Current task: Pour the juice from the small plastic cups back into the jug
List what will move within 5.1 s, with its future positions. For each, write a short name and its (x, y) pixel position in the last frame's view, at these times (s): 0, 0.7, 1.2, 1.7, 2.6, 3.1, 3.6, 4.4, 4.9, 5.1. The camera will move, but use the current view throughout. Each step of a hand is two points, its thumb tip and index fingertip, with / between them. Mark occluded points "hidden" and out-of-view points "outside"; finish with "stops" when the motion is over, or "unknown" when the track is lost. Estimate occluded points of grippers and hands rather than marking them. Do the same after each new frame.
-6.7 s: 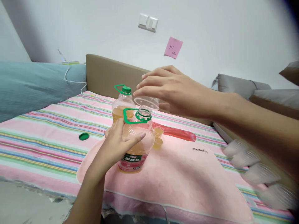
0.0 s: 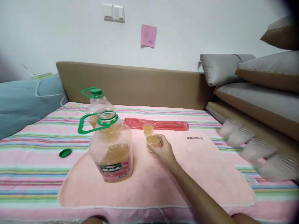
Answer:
small clear plastic cup: (152, 144) (141, 114) (127, 110) (125, 110) (123, 105) (122, 104) (121, 103) (119, 103) (121, 101) (120, 100)
right hand: (148, 144)/(153, 136) (132, 116)/(138, 105) (115, 114)/(121, 100) (116, 118)/(117, 103) (119, 117)/(116, 103) (119, 118)/(115, 102) (121, 118)/(116, 104) (121, 116)/(114, 107) (125, 113)/(111, 98) (124, 112)/(110, 99)

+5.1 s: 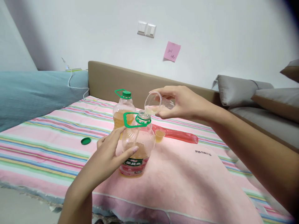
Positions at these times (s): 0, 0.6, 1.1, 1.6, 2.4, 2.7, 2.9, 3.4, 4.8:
small clear plastic cup: (158, 104) (156, 102) (153, 101) (149, 101) (147, 102) stops
right hand: (160, 114)/(149, 101) (160, 114)/(150, 106) (159, 114)/(147, 105) (157, 112)/(140, 106) (153, 105)/(133, 102) (153, 104)/(132, 100) (155, 105)/(134, 100) (152, 105)/(133, 103) (152, 102)/(132, 103)

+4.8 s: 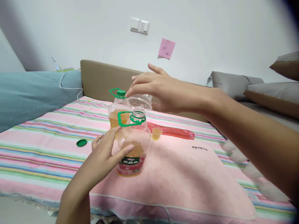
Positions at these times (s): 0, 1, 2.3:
small clear plastic cup: (141, 100) (141, 102) (152, 102)
right hand: (147, 101)/(126, 102) (151, 100)/(127, 105) (150, 115)/(145, 101)

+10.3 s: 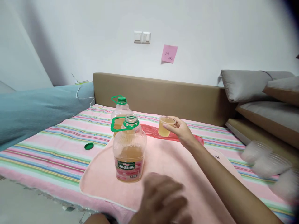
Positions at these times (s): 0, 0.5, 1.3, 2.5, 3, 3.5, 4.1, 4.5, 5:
small clear plastic cup: (165, 126) (156, 120) (147, 118) (145, 115) (146, 112) (145, 111) (144, 109) stops
right hand: (162, 124)/(164, 118) (151, 120)/(152, 111) (142, 119)/(143, 109) (141, 122)/(140, 109) (142, 122)/(139, 108) (142, 122)/(138, 108) (142, 120)/(137, 107) (144, 119)/(138, 107) (146, 118)/(138, 107)

